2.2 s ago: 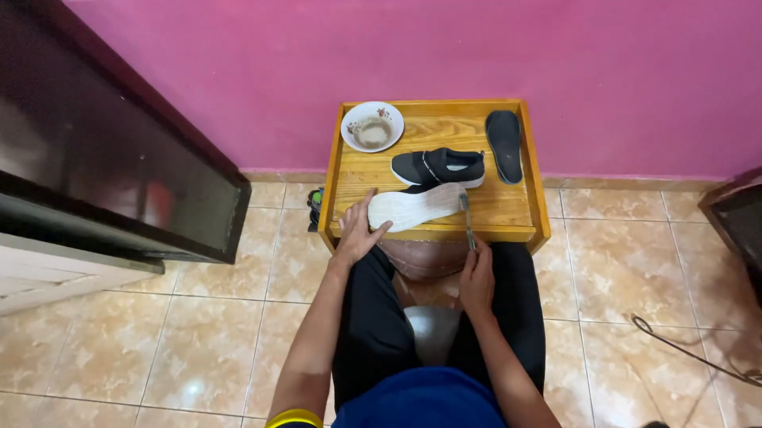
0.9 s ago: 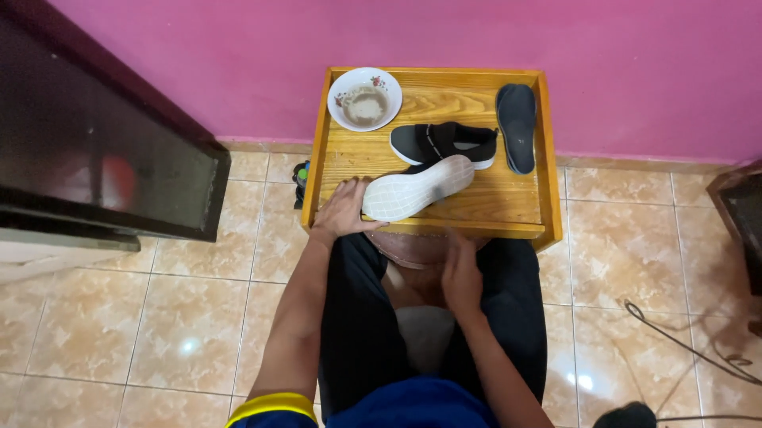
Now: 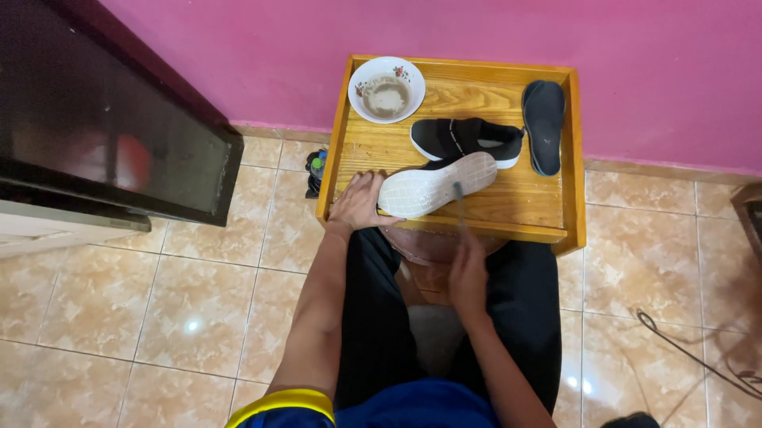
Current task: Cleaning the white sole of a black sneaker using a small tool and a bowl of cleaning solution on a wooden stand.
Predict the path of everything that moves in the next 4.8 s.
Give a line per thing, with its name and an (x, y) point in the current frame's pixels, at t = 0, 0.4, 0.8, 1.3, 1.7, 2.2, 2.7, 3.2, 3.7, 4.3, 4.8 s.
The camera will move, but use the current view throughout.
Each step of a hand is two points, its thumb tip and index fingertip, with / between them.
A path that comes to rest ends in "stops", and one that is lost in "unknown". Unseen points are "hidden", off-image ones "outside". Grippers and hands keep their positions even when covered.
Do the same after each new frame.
toothbrush: (461, 213) (476, 209) (445, 223) (427, 228) (451, 226) (472, 218) (451, 225) (419, 233) (445, 227) (457, 215) (419, 234)
left hand: (401, 224)/(382, 183) (400, 225)/(382, 181) (402, 222)/(379, 187) (403, 220)/(381, 186) (382, 236)/(382, 208) (402, 238)/(397, 209) (384, 228)/(376, 199) (411, 205)/(399, 169) (403, 229)/(396, 168) (403, 223)/(389, 171) (405, 221)/(390, 175)
right hand: (461, 250)/(466, 229) (477, 246)/(484, 225) (451, 248)/(450, 233) (442, 252)/(440, 235) (461, 253)/(460, 242) (476, 250)/(475, 237) (453, 247)/(454, 234) (430, 261)/(427, 245) (455, 253)/(456, 235) (458, 250)/(464, 233) (427, 257)/(425, 241)

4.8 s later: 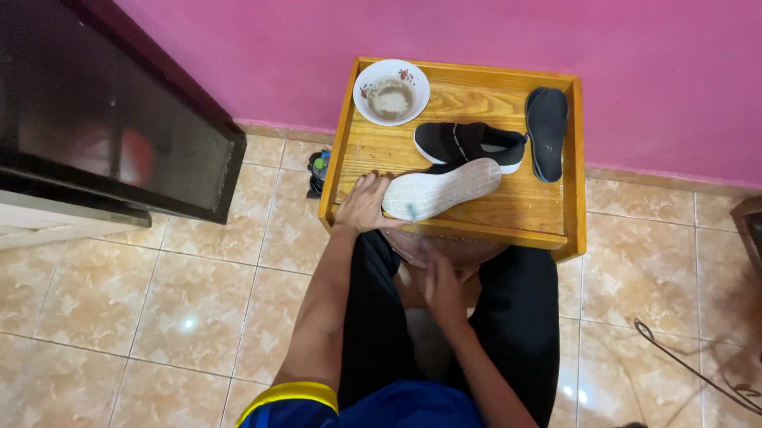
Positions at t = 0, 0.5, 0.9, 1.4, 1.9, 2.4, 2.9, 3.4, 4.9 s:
toothbrush: (420, 239) (435, 230) (465, 219) (505, 203) (465, 221) (425, 230) (455, 226) (469, 223) (434, 233)
right hand: (427, 262)/(427, 246) (446, 259)/(442, 246) (471, 252)/(470, 236) (507, 235)/(508, 221) (469, 248)/(468, 230) (432, 260)/(431, 243) (461, 256)/(463, 237) (477, 255)/(475, 240) (439, 258)/(441, 241)

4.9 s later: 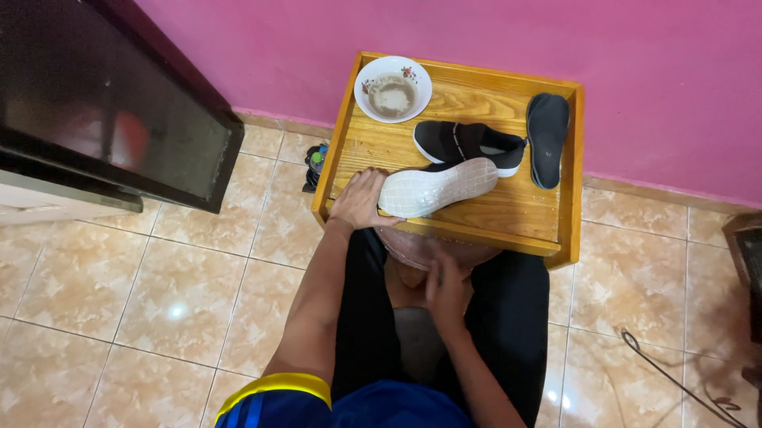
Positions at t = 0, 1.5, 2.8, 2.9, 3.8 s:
toothbrush: (429, 233) (461, 220) (501, 210) (505, 207) (475, 215)
right hand: (433, 259)/(435, 242) (464, 253)/(467, 239) (504, 239)/(500, 233) (503, 239)/(498, 239) (476, 243)/(476, 231)

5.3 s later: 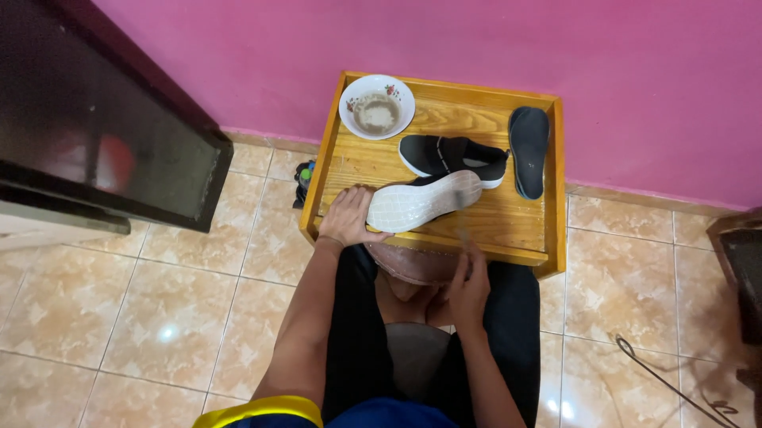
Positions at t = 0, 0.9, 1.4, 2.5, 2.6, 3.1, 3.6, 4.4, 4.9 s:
toothbrush: (463, 224) (404, 249) (408, 246) (398, 247) (408, 246) (393, 256) (444, 234) (399, 241) (389, 243)
right hand: (466, 256)/(470, 241) (412, 280)/(410, 266) (415, 271)/(416, 264) (411, 276)/(409, 266) (426, 268)/(422, 259) (402, 280)/(401, 267) (444, 265)/(447, 253) (408, 268)/(408, 248) (399, 270)/(398, 249)

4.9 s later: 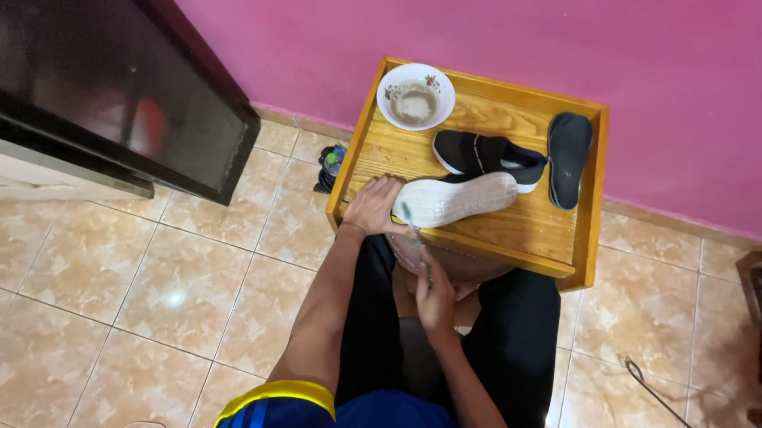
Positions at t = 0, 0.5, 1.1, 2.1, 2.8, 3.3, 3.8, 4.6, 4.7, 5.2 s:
toothbrush: (416, 237) (407, 242) (436, 238) (451, 234) (458, 233) (515, 230) (501, 229) (517, 225) (487, 231) (504, 227)
left hand: (415, 227)/(400, 190) (418, 226)/(405, 183) (417, 228)/(404, 187) (415, 225)/(411, 169) stops
right hand: (422, 265)/(424, 244) (415, 267)/(414, 244) (443, 273)/(443, 259) (460, 265)/(458, 256) (465, 261)/(466, 248) (514, 258)/(516, 247) (504, 256)/(502, 252) (514, 254)/(518, 239) (490, 259)/(494, 243) (505, 254)/(512, 238)

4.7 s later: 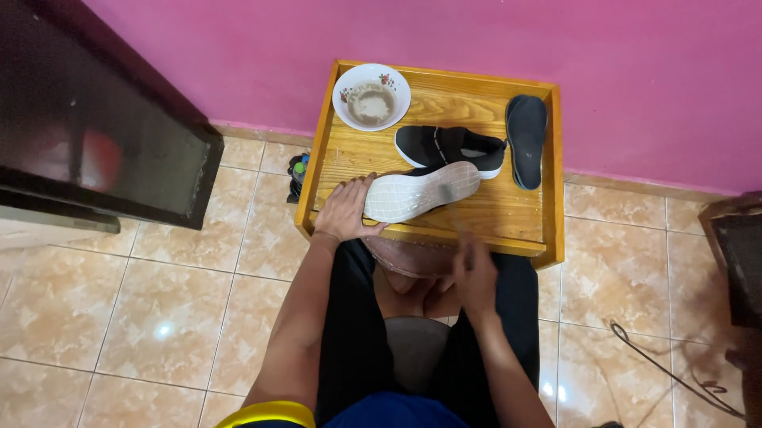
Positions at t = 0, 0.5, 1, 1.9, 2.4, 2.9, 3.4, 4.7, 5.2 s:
toothbrush: (457, 222) (472, 216) (477, 215) (474, 217) (449, 228) (447, 229) (439, 234) (477, 215) (493, 214)
right hand: (463, 250)/(465, 233) (477, 242)/(481, 226) (482, 243)/(483, 231) (478, 243)/(477, 233) (455, 254)/(456, 247) (455, 252)/(451, 240) (445, 258)/(443, 247) (478, 243)/(481, 227) (496, 241)/(500, 227)

